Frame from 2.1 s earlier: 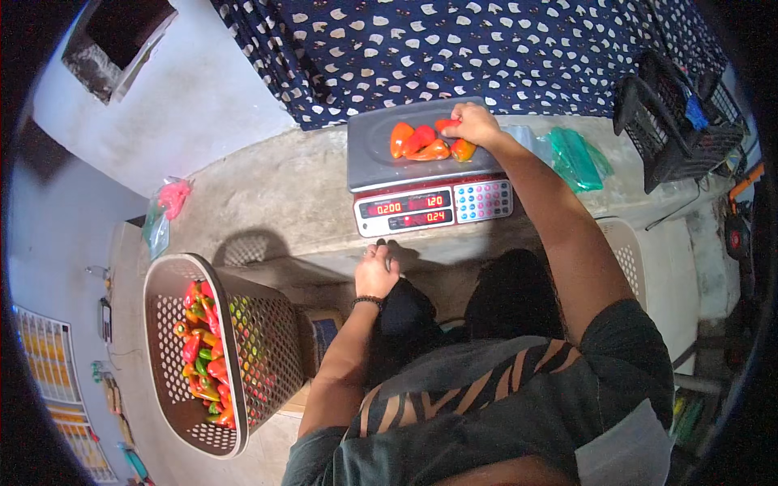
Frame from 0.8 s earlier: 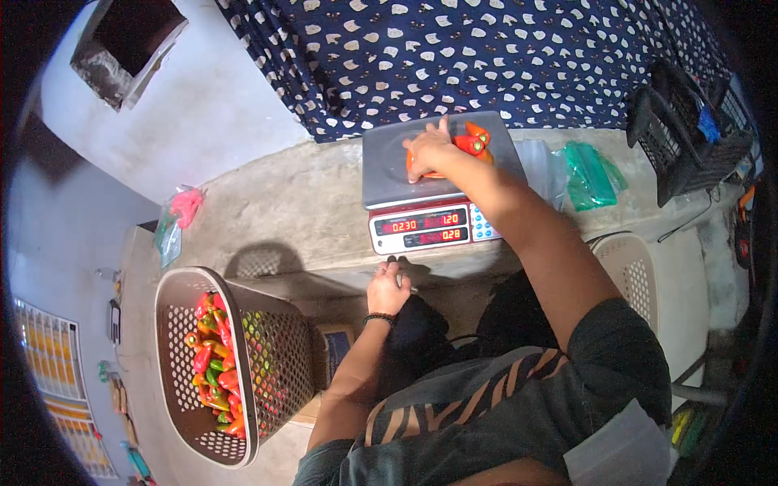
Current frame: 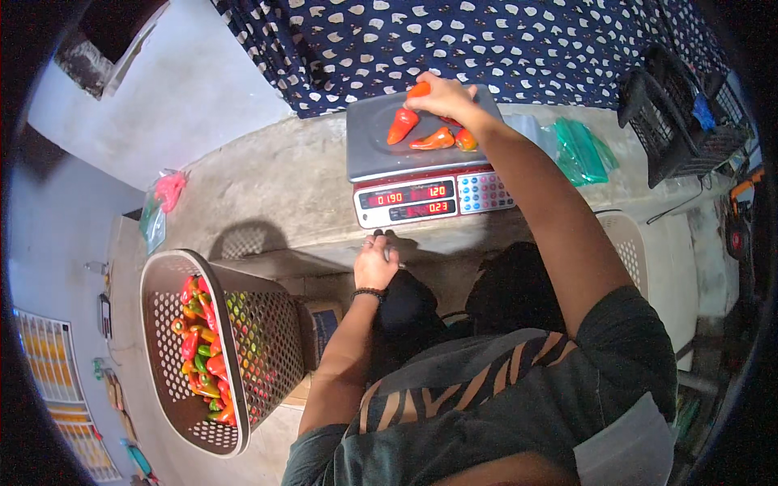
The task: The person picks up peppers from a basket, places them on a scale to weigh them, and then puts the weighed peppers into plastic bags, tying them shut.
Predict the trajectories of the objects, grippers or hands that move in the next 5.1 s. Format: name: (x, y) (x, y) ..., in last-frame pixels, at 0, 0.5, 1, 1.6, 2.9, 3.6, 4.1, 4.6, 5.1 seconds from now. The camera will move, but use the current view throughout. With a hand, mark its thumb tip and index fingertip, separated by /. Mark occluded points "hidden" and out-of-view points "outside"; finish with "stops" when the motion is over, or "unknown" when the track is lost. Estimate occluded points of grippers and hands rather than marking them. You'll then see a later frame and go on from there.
orange pepper: (418, 91) (409, 94) (371, 114) (419, 110) (432, 116) stops
red pepper: (453, 116) (453, 116) (453, 116) hidden (473, 99) (344, 295) hidden hidden hidden
small red-orange pepper: (465, 105) (465, 105) (465, 105) hidden hidden (346, 260) hidden hidden hidden
left hand: (391, 251)/(385, 243) (389, 251)/(383, 242) (391, 251)/(385, 243) (391, 249)/(386, 243) (389, 250)/(385, 244) (322, 270)/(344, 246) (190, 360)/(186, 362) (168, 324)/(162, 318) (181, 302)/(185, 305)
right hand: (406, 107)/(419, 82) (399, 112)/(409, 84) (355, 133)/(365, 101) (411, 133)/(418, 93) (470, 108)/(476, 98) (438, 310)/(426, 254) (502, 260)/(508, 243) (507, 252)/(510, 240) (510, 251)/(514, 237)

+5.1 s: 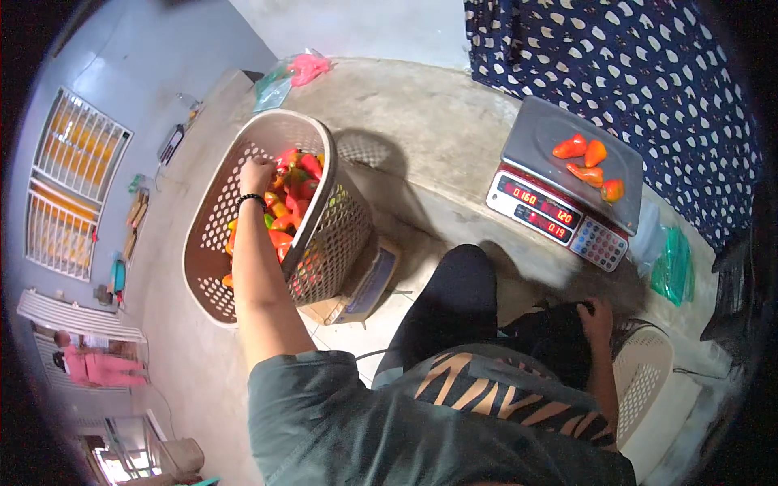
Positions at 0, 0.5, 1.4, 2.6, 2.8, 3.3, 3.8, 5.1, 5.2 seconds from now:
green and orange pepper: hidden hidden hidden hidden hidden hidden (541, 115) (580, 153) (580, 153)
left hand: (275, 164)/(276, 168) (331, 166)/(314, 154) (315, 160)/(316, 152) (222, 222)/(219, 224) (247, 203)/(241, 212) (224, 193)/(222, 195) (535, 128)/(533, 105) outside/(432, 485) outside/(425, 481)

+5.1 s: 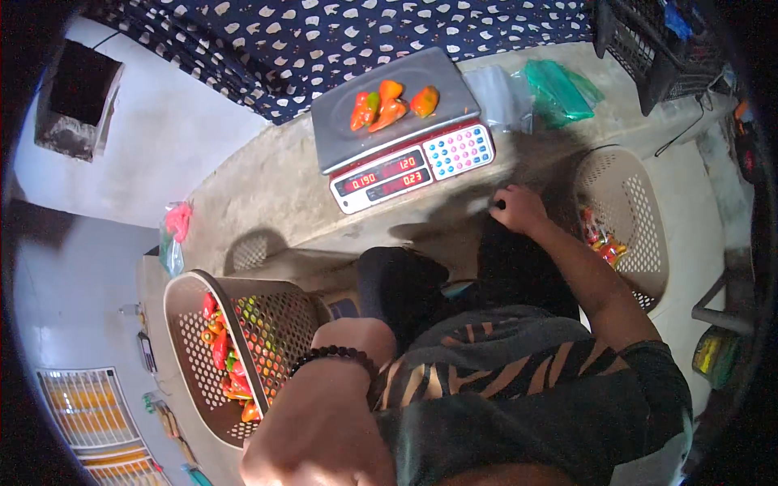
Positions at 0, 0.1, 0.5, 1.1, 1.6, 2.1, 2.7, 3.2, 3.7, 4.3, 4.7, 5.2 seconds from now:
stubby yellow-orange pepper: (424, 101) (424, 101) (424, 101) (424, 101) (424, 101) (424, 101) (424, 101) (421, 104) (430, 113) (189, 261) hidden hidden
left hand: outside outside (380, 244)/(392, 234) (407, 255)/(393, 249) (405, 250)/(394, 247) (407, 250)/(396, 245) (404, 248)/(393, 245) (405, 243)/(394, 246) (405, 245)/(400, 241) (201, 247)/(200, 246) (215, 323)/(209, 326) (241, 284)/(239, 278)
right hand: (494, 212)/(500, 202) (492, 212)/(498, 201) (494, 211)/(499, 200) (496, 206)/(500, 201) (495, 207)/(498, 202) (495, 204)/(500, 199) (497, 203)/(500, 195) (422, 116)/(416, 88) (433, 123)/(436, 101) (478, 199)/(470, 161) (507, 206)/(503, 191) (508, 207)/(507, 194)

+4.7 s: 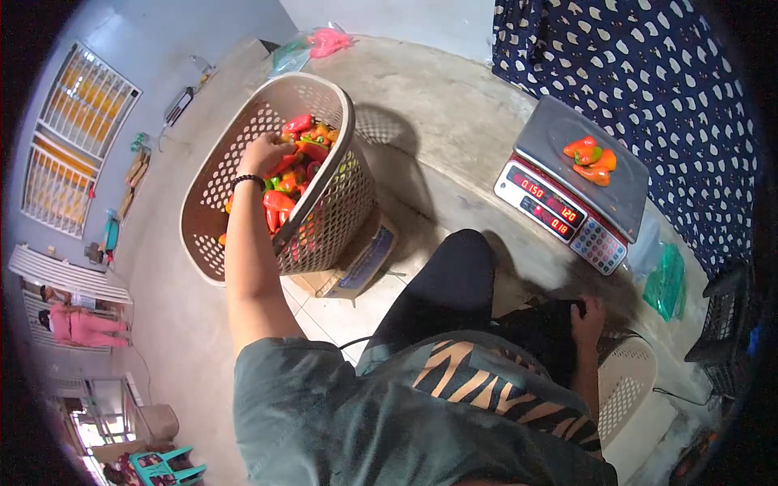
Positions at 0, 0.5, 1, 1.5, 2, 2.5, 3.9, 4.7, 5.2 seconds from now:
tapered yellow-orange pepper: hidden hidden hidden (360, 18) (623, 187) (613, 194) (613, 187) stops
left hand: (290, 146)/(279, 143) (339, 140)/(339, 135) (302, 119)/(301, 116) (348, 49)/(351, 23) (603, 194)/(622, 194) (609, 191)/(618, 183) (583, 135)/(588, 120) (592, 176)/(599, 163) (587, 178)/(596, 166)

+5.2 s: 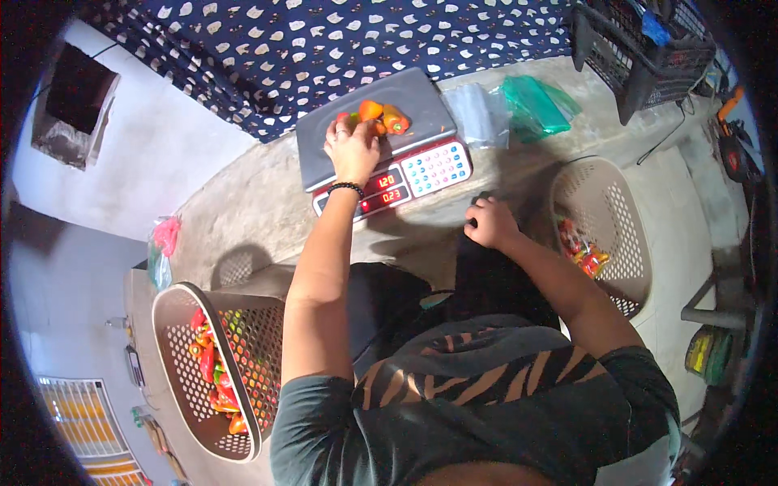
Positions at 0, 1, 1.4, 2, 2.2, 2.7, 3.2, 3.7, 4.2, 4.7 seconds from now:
tapered yellow-orange pepper: (394, 119) (342, 84) (312, 67) hidden hidden hidden hidden hidden hidden hidden
left hand: (372, 140)/(369, 124) (395, 134)/(398, 120) (319, 83)/(309, 63) (171, 349)/(162, 343) (192, 410)/(192, 410) (234, 404)/(245, 411) (204, 383)/(208, 385) (234, 415)/(235, 416) (241, 407)/(238, 411) (217, 409)/(217, 412)
right hand: (468, 227)/(470, 219) (468, 227)/(470, 218) (478, 222)/(480, 210) (479, 220)/(480, 212) (476, 221)/(478, 214) (478, 219)/(480, 213) (482, 218)/(483, 210) (487, 216)/(486, 210) (493, 208)/(494, 201) (490, 211)/(491, 203)

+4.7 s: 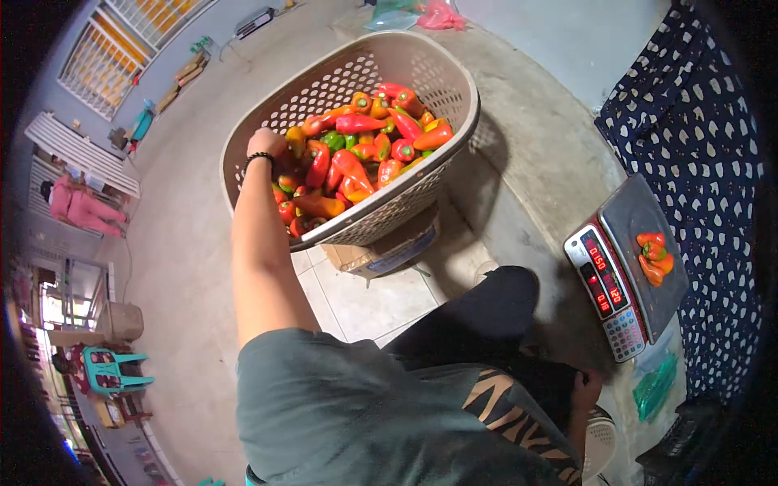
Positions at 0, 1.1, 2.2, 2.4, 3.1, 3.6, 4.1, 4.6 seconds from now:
glossy orange-red pepper: hidden hidden hidden hidden hidden (287, 122) (354, 85) hidden
left hand: (279, 145)/(273, 143) (333, 232)/(338, 196) (307, 196)/(309, 195) (304, 197)/(306, 196) (291, 199)/(297, 196) (291, 148)/(302, 143) (333, 171)/(332, 164) (332, 201)/(325, 203)
right hand: (579, 375)/(585, 373) (579, 373)/(584, 371) (572, 381)/(582, 375) (531, 430)/(554, 390) (537, 423)/(543, 400) (542, 412)/(548, 395) (551, 404)/(556, 390) (549, 402)/(556, 389)

